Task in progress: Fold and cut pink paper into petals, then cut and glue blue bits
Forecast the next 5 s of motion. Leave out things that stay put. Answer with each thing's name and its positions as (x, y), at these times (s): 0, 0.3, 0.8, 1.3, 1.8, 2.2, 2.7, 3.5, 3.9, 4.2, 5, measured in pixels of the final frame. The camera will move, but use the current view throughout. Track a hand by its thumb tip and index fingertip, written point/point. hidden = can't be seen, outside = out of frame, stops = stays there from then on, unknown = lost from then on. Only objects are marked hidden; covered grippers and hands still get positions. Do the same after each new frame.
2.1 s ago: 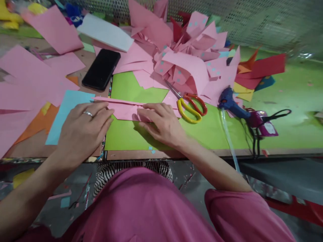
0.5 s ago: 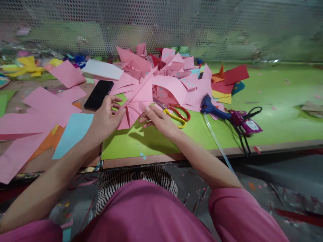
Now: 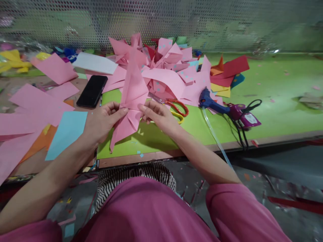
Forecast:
folded pink paper: (131, 106) (132, 108) (132, 110) (134, 110) (126, 113) (127, 111) (130, 110) (132, 116) (134, 122) (131, 124) (126, 113)
left hand: (130, 109)/(124, 111) (132, 107)/(126, 113) (133, 116)/(126, 110) (132, 110)/(128, 116) (128, 108)/(120, 114) (127, 107)/(121, 112) (132, 112)/(128, 114) (132, 112)/(129, 120) (137, 123)/(130, 126) (133, 123)/(126, 124) unknown
right hand: (136, 107)/(141, 113) (137, 107)/(144, 114) (135, 108)/(145, 115) (136, 109)/(144, 114) (133, 119)/(137, 121) (130, 117)/(139, 119) (133, 112)/(142, 118) (136, 108)/(146, 118) (136, 107)/(143, 114) (142, 99)/(142, 113) (131, 122)/(142, 126)

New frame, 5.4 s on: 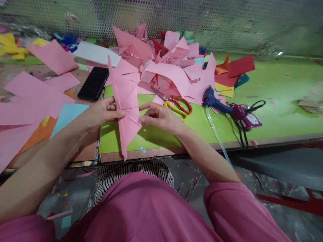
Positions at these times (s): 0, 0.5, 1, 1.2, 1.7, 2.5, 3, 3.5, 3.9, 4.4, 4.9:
folded pink paper: (128, 109) (126, 116) (126, 125) (126, 130) (122, 129) (120, 128) (119, 128) (120, 128) (123, 127) stops
left hand: (129, 114)/(128, 104) (125, 117)/(132, 107) (116, 132)/(120, 133) (117, 133)/(121, 131) (118, 131)/(117, 133) (106, 144)/(118, 134) (101, 147)/(119, 137) (105, 145)/(121, 131) (110, 146)/(123, 129) (114, 136)/(118, 135) (123, 129)/(121, 133)
right hand: (141, 120)/(137, 112) (136, 119)/(130, 119) (129, 128)/(129, 122) (128, 133)/(128, 128) (121, 133)/(123, 130) (120, 132)/(119, 133) (119, 130)/(122, 131) (120, 128)/(122, 129) (129, 129)/(128, 129) stops

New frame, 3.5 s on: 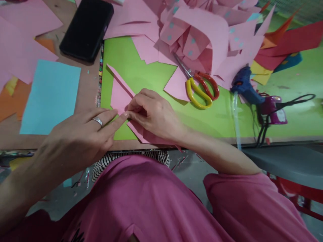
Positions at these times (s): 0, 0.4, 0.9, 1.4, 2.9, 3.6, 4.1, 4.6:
folded pink paper: (128, 111) (133, 110) (133, 110) (135, 110) (134, 108) (131, 108) (130, 108) (128, 110)
left hand: (109, 132)/(129, 115) (115, 133)/(132, 113) (120, 121)/(123, 118) (132, 112)/(128, 117) (123, 107)/(122, 112) (125, 105)/(122, 107) (114, 126)/(127, 109) (106, 127)/(120, 112)
right hand: (127, 111)/(130, 111) (142, 114)/(139, 113) (139, 112)/(138, 113) (141, 112)/(138, 113) (146, 111)/(139, 109) (144, 114)/(135, 110) (142, 113)/(135, 111) (143, 111)/(134, 108)

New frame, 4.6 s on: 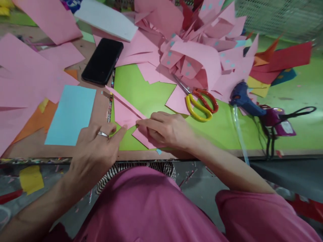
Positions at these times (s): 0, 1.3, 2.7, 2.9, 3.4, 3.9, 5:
folded pink paper: (134, 123) (136, 125) (137, 127) (138, 126) (139, 126) stops
left hand: (114, 139)/(127, 125) (124, 126)/(135, 121) (128, 129)/(132, 121) (136, 127)/(138, 123) (137, 124)/(135, 127) (136, 124)/(135, 129) (143, 122)/(135, 123)
right hand: (147, 125)/(139, 121) (153, 130)/(147, 127) (151, 121)/(149, 124) (151, 121)/(149, 123) (150, 123)/(149, 125) stops

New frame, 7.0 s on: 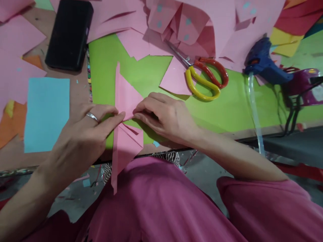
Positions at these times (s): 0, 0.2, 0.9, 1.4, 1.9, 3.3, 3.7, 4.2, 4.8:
folded pink paper: (126, 121) (126, 121) (127, 121) (127, 120) (126, 122) (136, 117) (139, 113) stops
left hand: (109, 127)/(127, 114) (105, 126)/(125, 114) (111, 134)/(129, 120) (115, 135)/(125, 119) (110, 134)/(126, 120) (128, 144)/(134, 124) (131, 127)/(141, 110) (130, 129)/(141, 116) (119, 138)/(135, 120)
right hand: (135, 113)/(136, 113) (137, 111)/(137, 112) (138, 109)/(138, 110) (141, 126)/(134, 115) (155, 119)/(151, 110) (161, 137)/(148, 123) (153, 127)/(148, 119) (144, 135)/(147, 116) (159, 146)/(152, 133)

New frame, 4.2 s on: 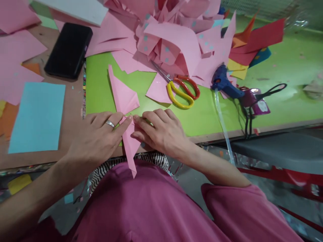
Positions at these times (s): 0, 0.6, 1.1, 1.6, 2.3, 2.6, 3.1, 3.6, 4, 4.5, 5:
folded pink paper: (128, 116) (127, 116) (125, 116) (126, 115) (125, 114) (125, 117) (124, 116) (125, 115) (125, 118) (122, 120) (121, 115)
left hand: (119, 131)/(130, 119) (109, 137)/(123, 121) (119, 154)/(126, 142) (119, 153)/(128, 142) (121, 153)/(127, 141) (120, 153)/(127, 142) (113, 141)/(122, 122) (118, 130)/(125, 117) (109, 136)/(123, 118) (118, 156)/(125, 153) (109, 137)/(110, 140)
right hand: (131, 136)/(135, 119) (144, 145)/(138, 133) (134, 168)/(134, 135) (122, 128)/(125, 117) (123, 123)/(124, 119) (136, 126)/(131, 112) (129, 133)/(130, 118) (130, 133)/(133, 120) (150, 139)/(140, 133) (132, 163)/(132, 141) (132, 145)/(132, 138)

